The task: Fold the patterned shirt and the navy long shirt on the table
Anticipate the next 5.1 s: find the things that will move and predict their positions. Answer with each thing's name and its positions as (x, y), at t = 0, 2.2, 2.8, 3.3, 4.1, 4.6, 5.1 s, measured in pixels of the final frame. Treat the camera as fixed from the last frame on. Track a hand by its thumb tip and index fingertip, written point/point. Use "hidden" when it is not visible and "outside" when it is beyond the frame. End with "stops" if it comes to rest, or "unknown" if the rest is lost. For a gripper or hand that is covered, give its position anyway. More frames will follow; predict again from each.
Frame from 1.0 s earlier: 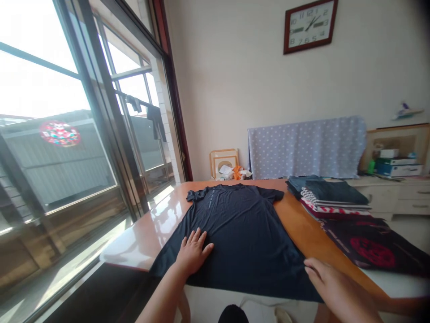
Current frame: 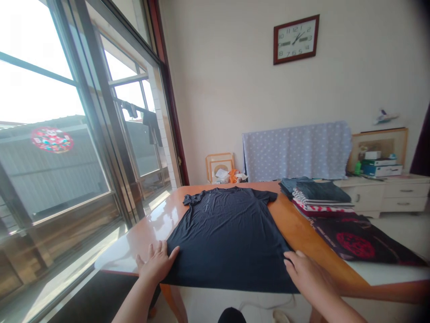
left hand: (178, 248)/(166, 242) (180, 265)/(178, 248) (178, 271)/(180, 251) (177, 267)/(181, 251) (179, 261)/(180, 249) (186, 227)/(181, 227) (209, 214)/(206, 211)
right hand: (290, 263)/(286, 259) (291, 262)/(285, 255) (292, 262)/(284, 258) (292, 262)/(285, 258) (292, 265)/(286, 259) (275, 218)/(275, 224) (270, 194)/(271, 199)

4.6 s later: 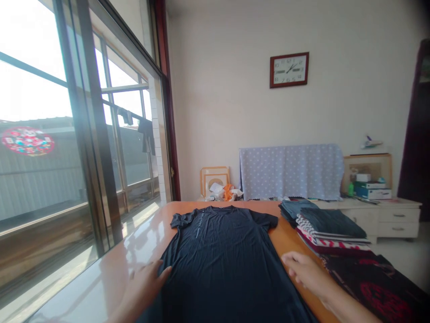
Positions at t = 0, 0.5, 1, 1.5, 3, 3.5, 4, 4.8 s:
navy T-shirt: (225, 260) (225, 260) (221, 238) (223, 240) (220, 250) (219, 247) stops
left hand: (170, 267)/(164, 264) (201, 243)/(197, 239) (203, 244)/(199, 239) (203, 245)/(199, 239) (172, 228)/(170, 232) unknown
right hand: (284, 258)/(283, 266) (272, 219)/(273, 225) (269, 218)/(275, 218) (267, 210)/(269, 209) (254, 227)/(254, 228) stops

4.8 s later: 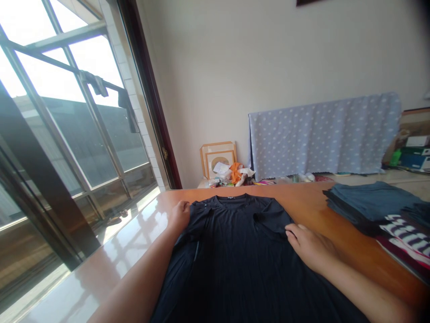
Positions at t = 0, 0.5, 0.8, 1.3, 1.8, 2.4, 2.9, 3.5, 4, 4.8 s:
navy T-shirt: (234, 256) (238, 251) (239, 248) (241, 257) (241, 255) (250, 317) outside outside outside outside
left hand: (192, 206)/(192, 205) (203, 217)/(203, 217) (197, 204)/(196, 200) (207, 209)/(200, 194) (204, 211)/(204, 209) (175, 271)/(181, 264) outside unknown
right hand: (291, 233)/(288, 232) (290, 230)/(289, 234) (280, 205)/(278, 205) (269, 208)/(269, 190) (271, 210)/(269, 209) (321, 264)/(307, 255) unknown

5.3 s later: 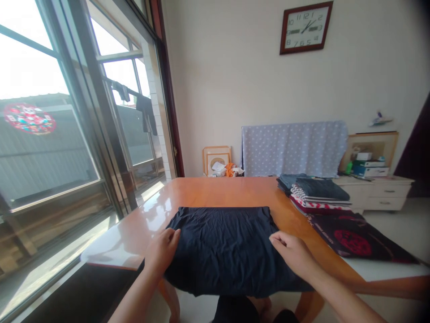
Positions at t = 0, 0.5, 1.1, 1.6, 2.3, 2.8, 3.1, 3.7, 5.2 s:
navy T-shirt: (225, 247) (225, 247) (223, 234) (222, 232) (232, 223) (232, 228) (230, 226) (230, 227) (236, 224)
left hand: (180, 231)/(177, 240) (178, 209)/(178, 211) (186, 209)/(184, 204) (181, 206)/(181, 208) (190, 196)/(190, 198) (185, 197)/(185, 199) (193, 197)/(191, 202) (194, 192)/(191, 193) (191, 220)/(189, 222)
right hand: (274, 239)/(272, 245) (273, 207)/(272, 209) (265, 207)/(264, 204) (268, 205)/(270, 206) (266, 193)/(269, 193) (267, 196)/(269, 195) (265, 201)/(265, 201) (263, 205)/(261, 206) (272, 213)/(265, 211)

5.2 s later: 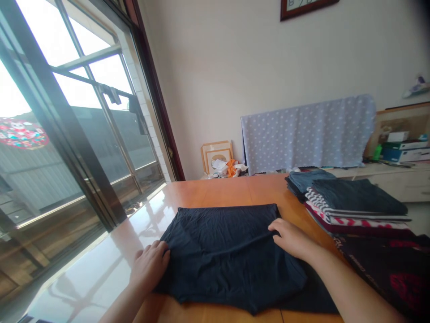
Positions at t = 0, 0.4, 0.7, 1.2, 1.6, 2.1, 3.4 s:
navy T-shirt: (228, 253) (226, 251) (226, 245) stops
left hand: (167, 251)/(166, 253) (171, 236)/(172, 237) (176, 217)/(176, 222) (186, 207)/(184, 210) (185, 206)/(183, 212) (187, 211)/(185, 211) (266, 217)/(265, 212)
right hand: (278, 236)/(269, 231) (276, 240)/(275, 244) (271, 237)/(272, 241) (270, 237)/(267, 236) (269, 236)/(266, 234) (270, 235)/(266, 231) (280, 245)/(275, 239)

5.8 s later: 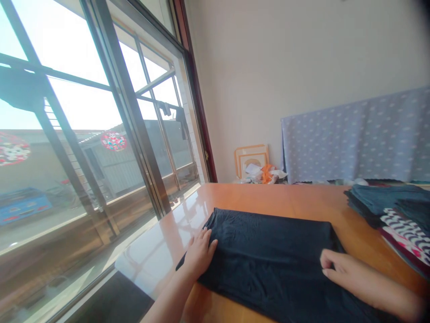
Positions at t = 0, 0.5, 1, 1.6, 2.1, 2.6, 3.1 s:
navy T-shirt: (265, 258) (265, 258) (265, 258) (265, 258) (265, 258) (265, 258) (248, 254)
left hand: (215, 242)/(211, 234) (205, 231)/(206, 232) (217, 226)/(214, 226) (241, 228)/(237, 222) outside outside outside/(371, 305)

